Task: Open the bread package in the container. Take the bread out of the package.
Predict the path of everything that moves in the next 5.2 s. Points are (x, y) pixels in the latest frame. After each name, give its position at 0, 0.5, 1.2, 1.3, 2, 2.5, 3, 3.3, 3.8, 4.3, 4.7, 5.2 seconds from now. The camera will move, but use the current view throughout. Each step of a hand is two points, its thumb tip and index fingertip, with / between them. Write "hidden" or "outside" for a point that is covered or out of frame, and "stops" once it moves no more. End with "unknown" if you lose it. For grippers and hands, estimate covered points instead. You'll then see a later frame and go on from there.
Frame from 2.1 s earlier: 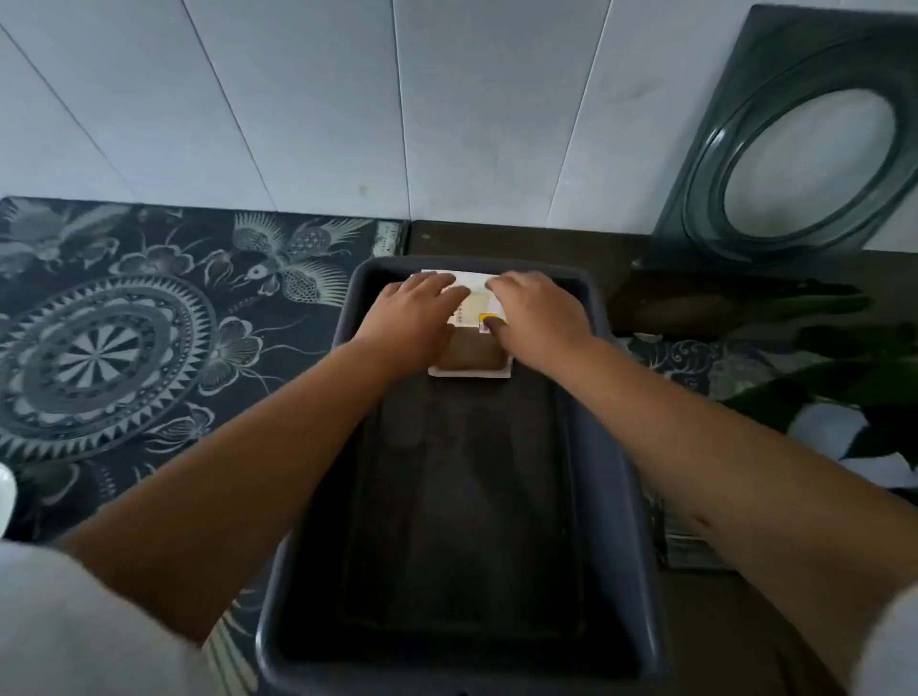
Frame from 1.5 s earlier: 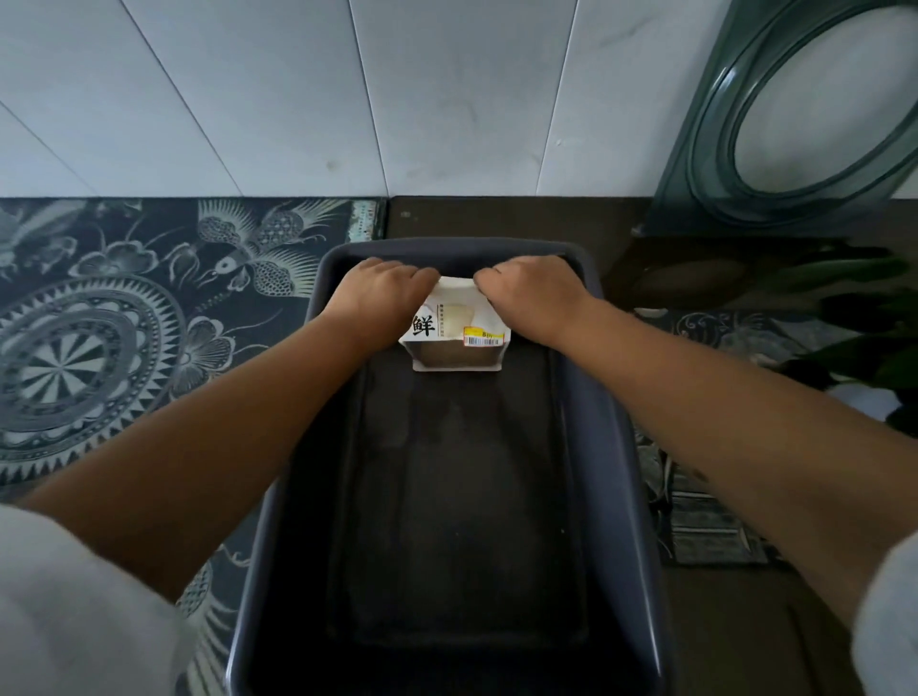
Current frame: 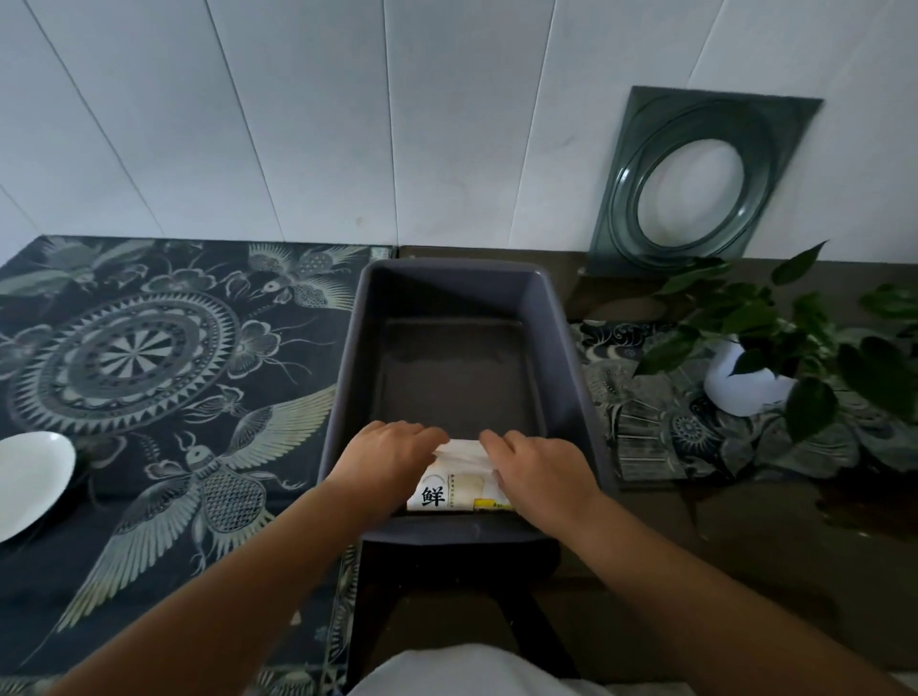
white paper bread bag: (459, 479) (463, 476) (469, 473) (464, 471) (466, 470) (470, 461) (455, 430) (445, 430) (455, 443) (461, 433) (463, 425) (463, 415)
stack of brown bread slices: hidden hidden hidden hidden hidden (453, 445) (450, 436) (450, 436) (450, 436) (450, 436) (462, 419) (460, 408)
left hand: (424, 461)/(442, 435) (432, 465)/(437, 449) (439, 460)/(450, 439) (436, 459)/(443, 446) (431, 454)/(456, 440) (431, 477)/(429, 475) (422, 507)/(431, 504) (430, 486)/(435, 459) (414, 500)/(408, 483) (405, 501)/(389, 474) (419, 484)/(400, 458) (432, 458)/(446, 424)
right hand: (502, 475)/(490, 435) (493, 454)/(493, 448) (486, 463)/(500, 464) (485, 479)/(491, 457) (484, 445)/(482, 453) (484, 416)/(484, 428) (484, 366)/(481, 365) (474, 450)/(474, 457) (494, 461)/(507, 467) (482, 450)/(514, 444) (500, 442)/(512, 443) (483, 423)/(476, 420)

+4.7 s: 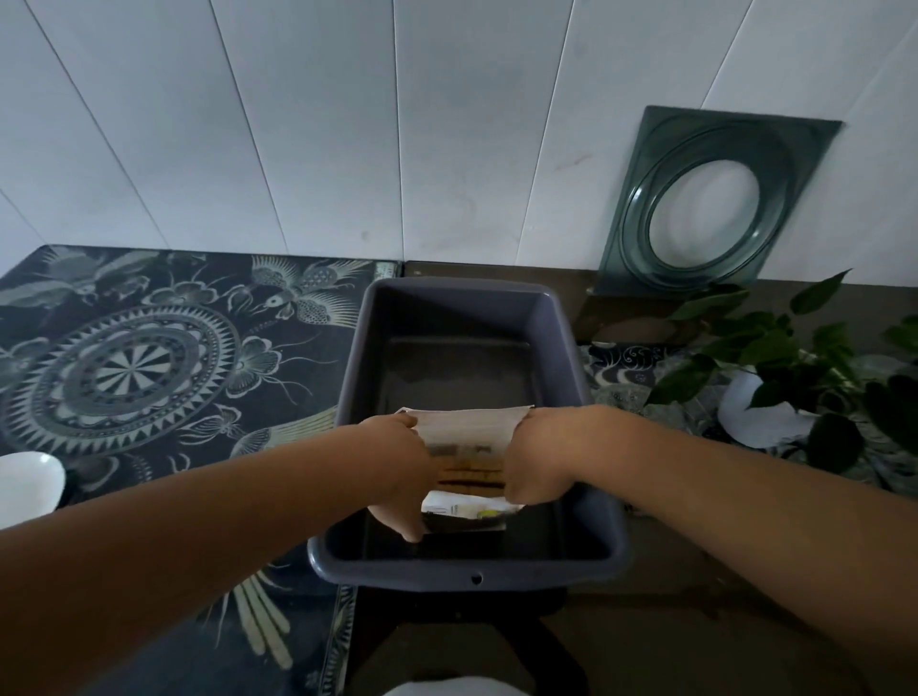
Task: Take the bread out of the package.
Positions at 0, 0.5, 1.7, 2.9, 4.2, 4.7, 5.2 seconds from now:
white paper bread bag: (468, 468) (469, 455) (489, 442) (457, 454) stops
stack of brown bread slices: (468, 475) (465, 460) hidden (472, 352) (483, 628) outside outside
left hand: (419, 530)/(400, 498) (434, 502)/(449, 462) (436, 502)/(449, 463) (474, 383)/(455, 330) (449, 543)/(446, 513) (499, 608)/(482, 568) outside
right hand: (507, 487)/(519, 485) (489, 463)/(482, 458) (432, 463)/(438, 462) (481, 357)/(452, 307) (509, 550)/(510, 508) (578, 612)/(559, 555) outside

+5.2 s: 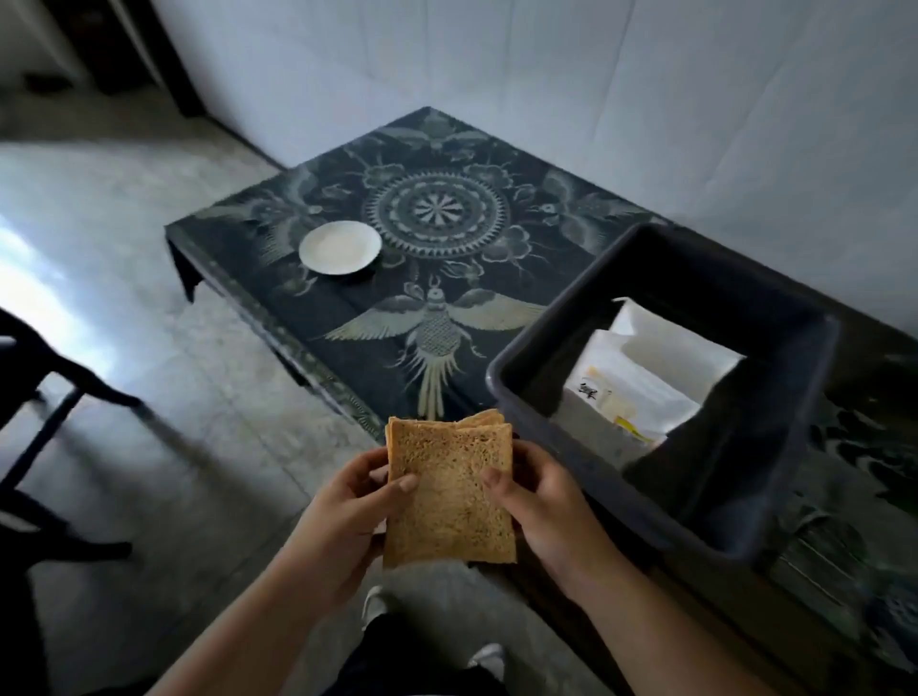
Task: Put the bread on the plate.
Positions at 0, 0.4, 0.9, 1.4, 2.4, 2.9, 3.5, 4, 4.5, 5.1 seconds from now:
stack of brown bread slices: (449, 488) (179, 587) outside outside outside (48, 224) (162, 242) (258, 210) (331, 214) (348, 218)
left hand: (412, 484)/(417, 456) (136, 612)/(144, 577) outside outside outside (47, 221)/(65, 217) (163, 238)/(179, 237) (258, 207)/(268, 202) (321, 211)/(334, 208) (334, 219)/(353, 215)
right hand: (479, 469)/(482, 445) (209, 550)/(211, 517) outside/(2, 591) outside outside (59, 217)/(102, 224) (181, 246)/(202, 246) (276, 216)/(293, 216) (343, 226)/(360, 220) (350, 229)/(371, 229)

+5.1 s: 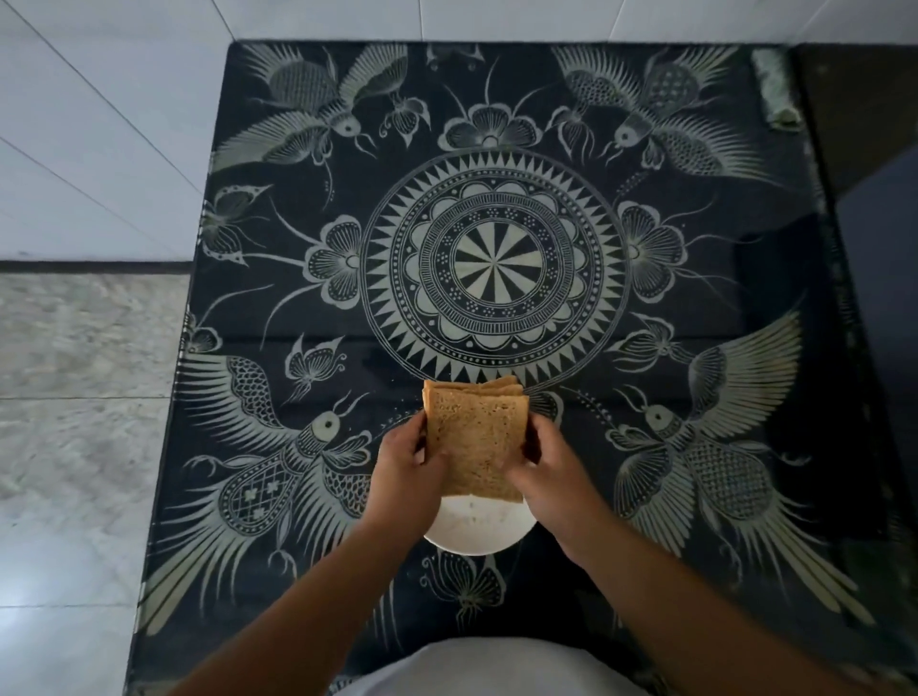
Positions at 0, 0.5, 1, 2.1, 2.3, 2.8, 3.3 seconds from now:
stack of brown bread slices: (476, 439) (475, 437) (472, 446) (472, 469) (474, 471) (474, 473) (475, 483)
left hand: (441, 452)/(459, 417) (455, 454)/(441, 414) (448, 470)/(431, 428) (449, 523)/(430, 470) (449, 527)/(435, 479) (451, 532)/(432, 477) (440, 471)/(453, 443)
right hand: (493, 451)/(504, 410) (493, 456)/(512, 410) (492, 473)/(508, 419) (497, 520)/(510, 462) (496, 523)/(512, 471) (491, 522)/(512, 472) (537, 459)/(540, 431)

